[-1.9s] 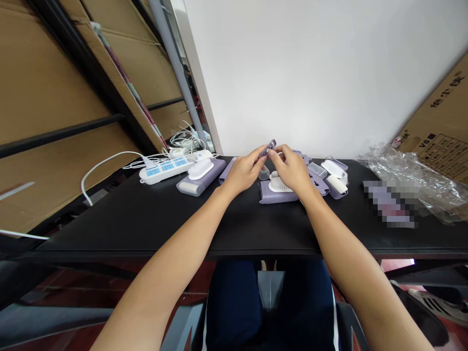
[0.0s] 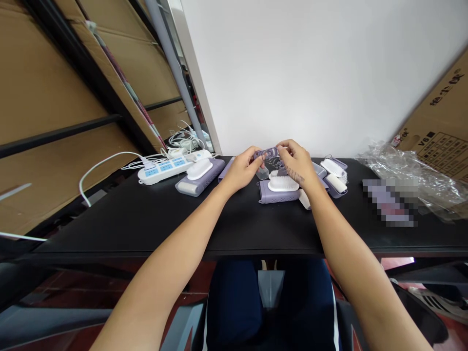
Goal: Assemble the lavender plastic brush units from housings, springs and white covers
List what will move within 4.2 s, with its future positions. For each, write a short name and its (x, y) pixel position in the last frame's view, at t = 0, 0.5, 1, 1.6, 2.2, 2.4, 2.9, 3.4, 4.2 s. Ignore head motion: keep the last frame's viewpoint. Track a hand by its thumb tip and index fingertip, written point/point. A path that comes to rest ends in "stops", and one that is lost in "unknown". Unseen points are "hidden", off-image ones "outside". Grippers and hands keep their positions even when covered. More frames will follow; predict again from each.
lavender end cap with spring: (266, 154) (268, 154) (262, 154) (244, 154) (246, 162) (252, 167) hidden hidden hidden
hollow lavender housing: (319, 183) (319, 183) (319, 183) (319, 183) (308, 167) (304, 161) (296, 149) (291, 150) (287, 151)
left hand: (266, 157)/(266, 158) (267, 157)/(270, 150) (265, 148)/(263, 148) (240, 133)/(245, 140) (243, 143)/(251, 144) (256, 143)/(260, 147) (280, 172)/(284, 173) (278, 167)/(277, 175) (278, 167)/(275, 174)
right hand: (280, 148)/(276, 149) (274, 153)/(274, 149) (275, 152)/(274, 151) (301, 139)/(298, 141) (279, 169)/(284, 172) (277, 173)/(281, 172) (301, 136)/(299, 142) (295, 138)/(295, 143) (289, 143)/(287, 142)

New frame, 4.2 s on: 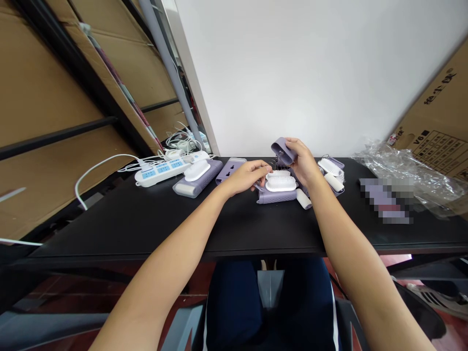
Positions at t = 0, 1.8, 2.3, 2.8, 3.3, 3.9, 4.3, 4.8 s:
lavender housing with keyhole slots: (230, 169) (237, 169) (237, 166) (231, 154) (237, 156) stops
hollow lavender housing: (284, 151) (291, 146) (295, 156) (310, 183) stops
lavender housing with white brush: (277, 191) (277, 191) (277, 191) (277, 191) (272, 190) (267, 189) (271, 190) (250, 198)
left hand: (275, 167)/(272, 175) (244, 171)/(234, 158) (245, 172)/(234, 153) (226, 141)/(233, 148) (230, 146)/(234, 146) (232, 144)/(236, 147) (226, 144)/(231, 148) (225, 143)/(230, 147)
right hand: (285, 143)/(283, 142) (293, 138)/(289, 139) (292, 151)/(296, 147) (277, 172)/(277, 169) (275, 189)/(269, 178) (269, 191)/(270, 179) (281, 190)/(278, 181) (284, 173)/(282, 176)

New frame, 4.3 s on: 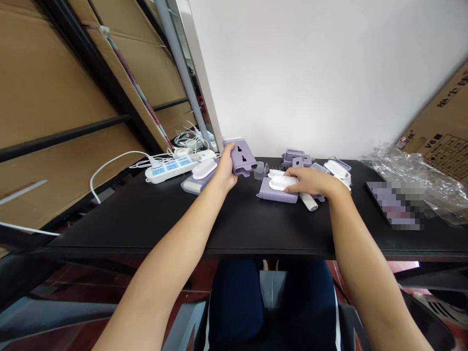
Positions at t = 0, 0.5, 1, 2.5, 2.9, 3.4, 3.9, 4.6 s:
lavender housing with keyhole slots: (242, 156) (242, 156) (242, 154) (259, 151) (253, 152) (255, 155) (260, 158) hidden
white oval brush head: (276, 173) (280, 176) (275, 177) (274, 153) (265, 152) (264, 159) (269, 160) hidden
lavender housing with white brush: (278, 190) (256, 197) stops
left hand: (234, 144)/(239, 147) (233, 143)/(238, 146) (229, 141)/(239, 144) (257, 143)/(253, 134) (245, 137)/(258, 139) (251, 136)/(267, 140) (259, 140)/(273, 142) unknown
right hand: (286, 190)/(284, 182) (290, 174)/(288, 177) (277, 182)/(282, 176) (276, 155)/(275, 147) (266, 165)/(265, 146) (255, 180)/(260, 145) (256, 181)/(273, 129) (295, 151)/(296, 146)

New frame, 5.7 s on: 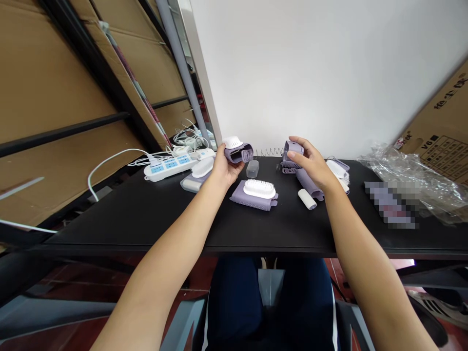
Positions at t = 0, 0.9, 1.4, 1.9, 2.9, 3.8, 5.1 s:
lavender end cap with spring: (292, 153) (291, 149) (283, 154) (277, 154) stops
lavender housing with keyhole slots: (238, 152) (240, 152) (245, 152) (254, 149) (256, 148) (256, 146) (260, 146)
white oval brush head: (233, 142) (235, 141) (240, 141) (252, 137) stops
left hand: (224, 142)/(232, 143) (225, 142)/(232, 143) (230, 142)/(234, 143) (244, 137)/(245, 139) (248, 141)/(247, 142) (247, 137)/(244, 138) (252, 138)/(245, 139)
right hand: (287, 152)/(288, 138) (282, 158)/(287, 134) (272, 164)/(279, 139) (267, 165)/(279, 136) stops

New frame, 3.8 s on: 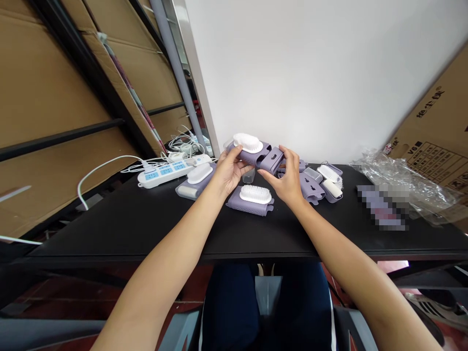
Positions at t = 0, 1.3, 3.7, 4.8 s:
lavender housing with keyhole slots: (252, 153) (255, 153) hidden (211, 191)
white oval brush head: (248, 142) (251, 143) hidden (218, 177)
lavender housing with white brush: (251, 200) (251, 200) (251, 200) (269, 215)
right hand: (260, 171)/(277, 146) (260, 171)/(279, 146) (216, 175)/(220, 160) (230, 194)/(234, 180)

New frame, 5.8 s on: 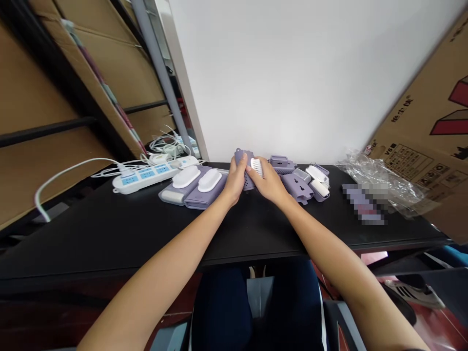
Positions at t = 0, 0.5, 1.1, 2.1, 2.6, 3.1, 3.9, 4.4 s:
lavender housing with white brush: (247, 166) (229, 163) (238, 162) (258, 174) (258, 174) (258, 174) (257, 174) (251, 169)
small white roller: (292, 203) (292, 203) (284, 209) (279, 156) (271, 158) (269, 165) (267, 170) (265, 165)
left hand: (245, 154)/(247, 153) (213, 146)/(229, 149) (236, 147)/(242, 152) (264, 181)/(261, 161) (263, 181)/(262, 161) (263, 183)/(262, 162) (262, 181)/(262, 161) (247, 177)/(259, 157)
right hand: (247, 168)/(251, 160) (265, 176)/(269, 180) (280, 203)/(274, 193) (281, 149)/(279, 149) (266, 164)/(265, 152) (269, 173)/(260, 162) (266, 170)/(254, 164) (270, 162)/(266, 161)

